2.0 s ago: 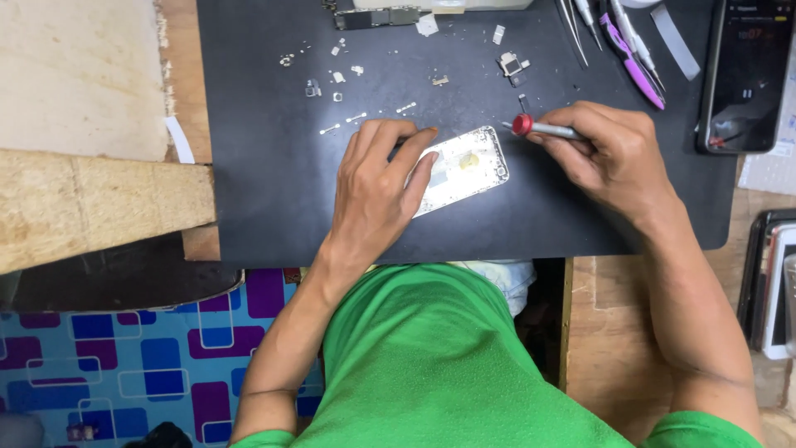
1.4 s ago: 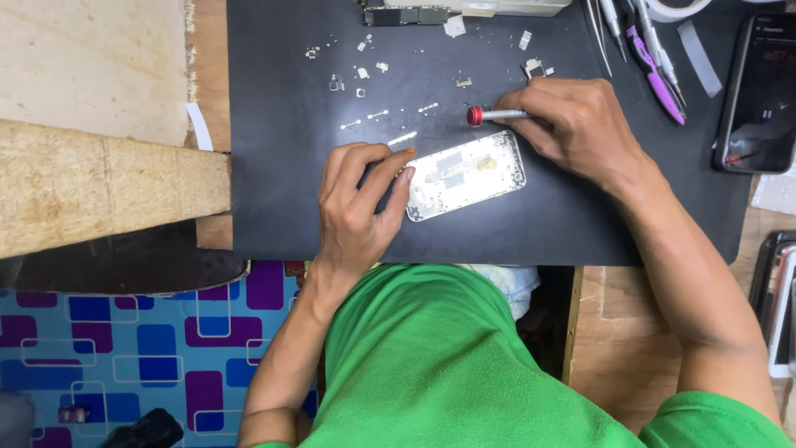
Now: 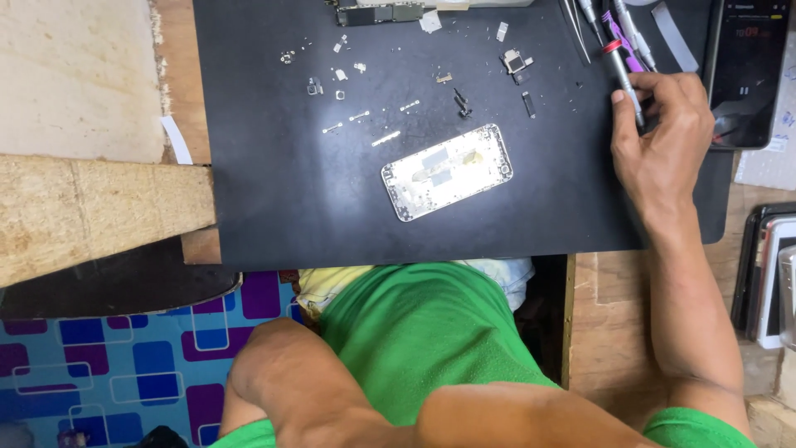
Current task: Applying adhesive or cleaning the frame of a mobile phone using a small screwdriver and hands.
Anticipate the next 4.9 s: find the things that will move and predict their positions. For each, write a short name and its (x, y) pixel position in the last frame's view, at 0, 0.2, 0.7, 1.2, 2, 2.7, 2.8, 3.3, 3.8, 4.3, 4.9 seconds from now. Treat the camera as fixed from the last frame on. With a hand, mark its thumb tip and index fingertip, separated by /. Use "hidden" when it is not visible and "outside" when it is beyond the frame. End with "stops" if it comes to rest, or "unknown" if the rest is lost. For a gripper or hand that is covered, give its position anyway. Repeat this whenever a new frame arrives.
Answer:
silver screwdriver with red cap: (629, 92) (624, 92) (615, 104) stops
right hand: (624, 92)/(628, 81) (621, 93)/(629, 78) (504, 110)/(505, 98) (469, 104)/(470, 101) (453, 108)/(457, 108) (500, 91)/(496, 81) (493, 103)/(495, 90) (479, 107)/(485, 102) (466, 115)/(470, 106) (469, 159)/(473, 150) (524, 135)/(525, 128)

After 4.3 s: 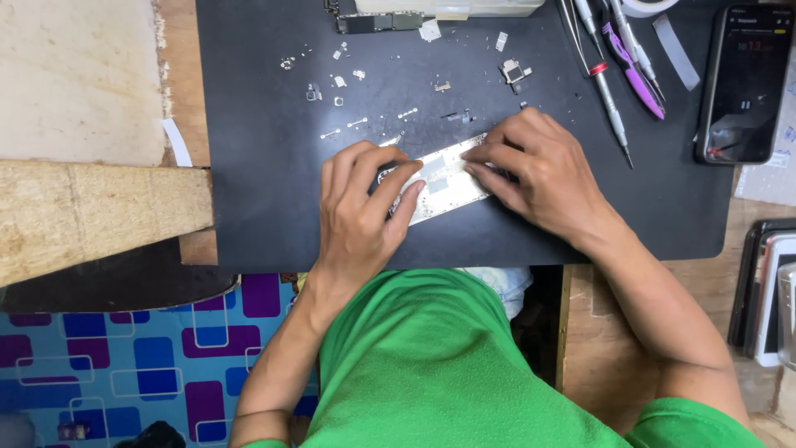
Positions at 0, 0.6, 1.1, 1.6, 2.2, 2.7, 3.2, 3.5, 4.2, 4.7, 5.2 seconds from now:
left hand: (418, 177)/(416, 166) (450, 218)/(427, 164) (438, 212)/(418, 168) (436, 213)/(416, 171) (439, 214)/(416, 176) (441, 217)/(416, 182) (441, 218)/(416, 186) (441, 218)/(416, 187) (441, 219)/(415, 189) (440, 219)/(414, 191) (443, 218)/(414, 174)
right hand: (466, 166)/(470, 157) (522, 143)/(522, 137) (465, 169)/(468, 158) (460, 152)/(474, 149) (498, 136)/(495, 127) (472, 148)/(477, 139) (471, 142)/(483, 140) (475, 143)/(483, 140) (472, 144)/(493, 146) (470, 141)/(492, 143) (495, 207)/(509, 170)

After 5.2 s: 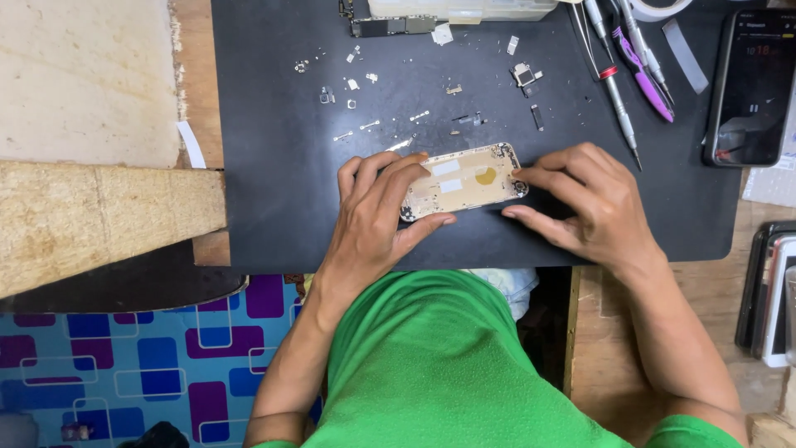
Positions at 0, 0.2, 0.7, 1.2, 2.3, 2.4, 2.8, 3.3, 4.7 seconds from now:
silver screwdriver with red cap: (624, 117) (624, 117) (624, 117) (624, 117) (663, 93) (634, 107) (579, 138) (565, 143) (554, 162)
right hand: (506, 208)/(519, 171) (511, 186)/(520, 165) (496, 150)/(507, 142) (518, 141)/(518, 135) (648, 106)/(663, 104) (600, 126)/(623, 110) (544, 142)/(566, 138) (534, 146)/(552, 143) (528, 156)/(548, 155)

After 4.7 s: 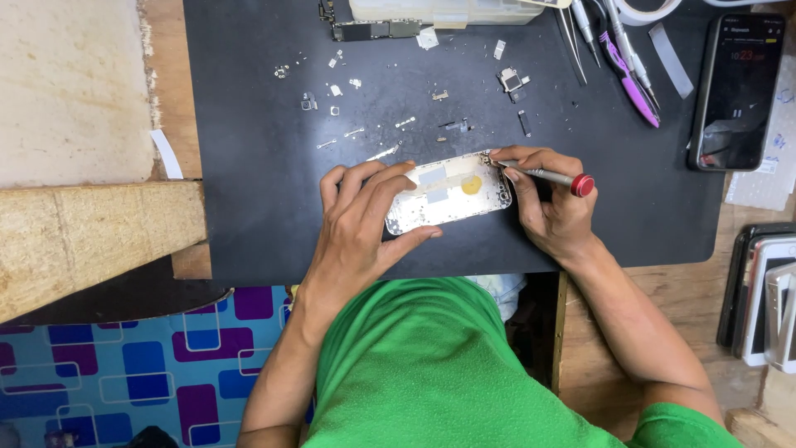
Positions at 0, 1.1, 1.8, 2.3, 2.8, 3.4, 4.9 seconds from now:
gold phone back housing: (448, 192) (448, 192) (448, 193) (447, 193) (455, 199) (462, 204) (447, 196)
silver screwdriver with red cap: (541, 174) (542, 175) (541, 175) (686, 74) (669, 92) (663, 82) (650, 81)
left hand: (443, 232)/(410, 190) (443, 233)/(410, 190) (443, 233)/(411, 191) (443, 233)/(410, 187) (446, 238)/(416, 192) (449, 240)/(422, 194) (412, 236)/(388, 201)
right hand: (515, 167)/(534, 167) (513, 169)/(532, 168) (513, 168)/(537, 168) (656, 98)/(673, 65) (670, 105)/(672, 84) (678, 97)/(680, 83) (493, 217)/(494, 215)

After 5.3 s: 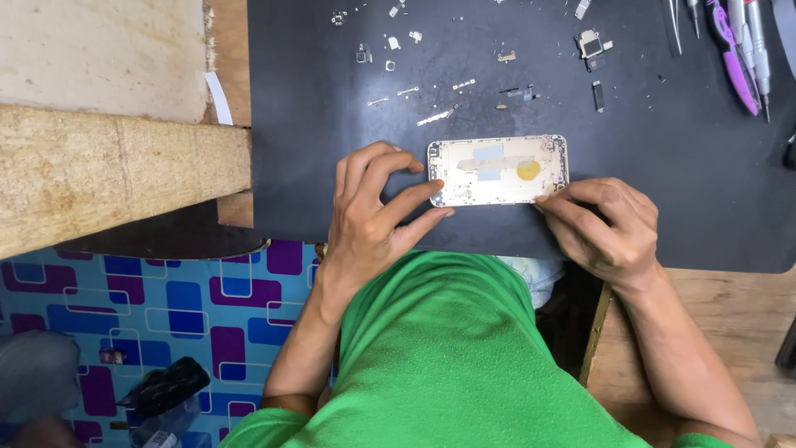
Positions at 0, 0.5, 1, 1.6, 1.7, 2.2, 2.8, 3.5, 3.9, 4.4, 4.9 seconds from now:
gold phone back housing: (498, 172) (497, 170) (499, 168) (499, 167) (498, 167) (499, 169) (504, 176) (508, 185) (504, 188) (500, 190) (497, 185)
silver screwdriver with red cap: (759, 56) (759, 56) (759, 56) (759, 56) (759, 56) (759, 56) (759, 56) (762, 39) (763, 42) (658, 157) (618, 184)
left hand: (454, 204)/(437, 187) (449, 205)/(441, 202) (447, 202)/(444, 197) (461, 211)/(462, 199) (468, 214)/(465, 197) (494, 209)/(491, 174) (485, 197)/(485, 191) (482, 209)/(472, 173) (477, 213)/(467, 170) (469, 218)/(471, 164) (473, 222)/(473, 153)
right hand: (542, 197)/(545, 198) (548, 197)/(543, 204) (549, 196)/(547, 200) (548, 193)/(545, 198) (547, 194)/(544, 198) (545, 202)/(545, 194) (563, 191)/(571, 189) (760, 52)/(772, 43) (761, 51)/(776, 30) (645, 161)/(667, 156) (599, 183)/(642, 176)

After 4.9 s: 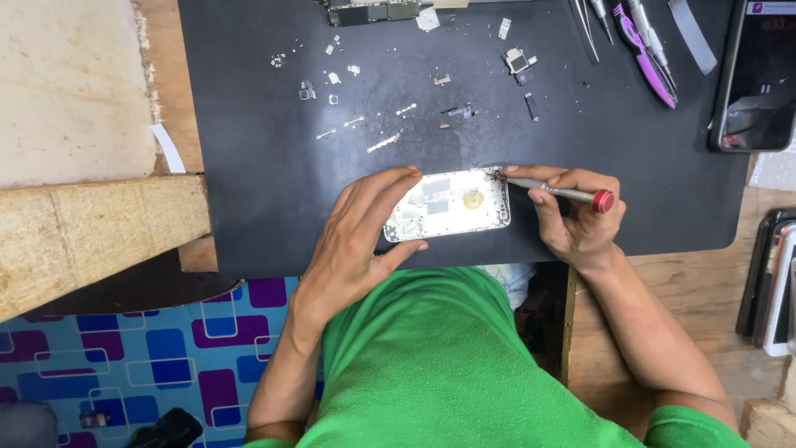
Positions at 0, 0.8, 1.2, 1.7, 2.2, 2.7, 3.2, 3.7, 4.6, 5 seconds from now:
silver screwdriver with red cap: (553, 190) (548, 197) (546, 201) (543, 204) (552, 203) (751, 63) (563, 183) (552, 190) (545, 205) (629, 165)
right hand: (540, 189)/(572, 182) (538, 193)/(562, 195) (533, 194)/(550, 195) (534, 199)/(545, 203) (539, 197)/(544, 200) (742, 61)/(744, 44) (545, 182)/(562, 178) (533, 186)/(581, 174) (521, 199)/(539, 191) (612, 163)/(643, 145)

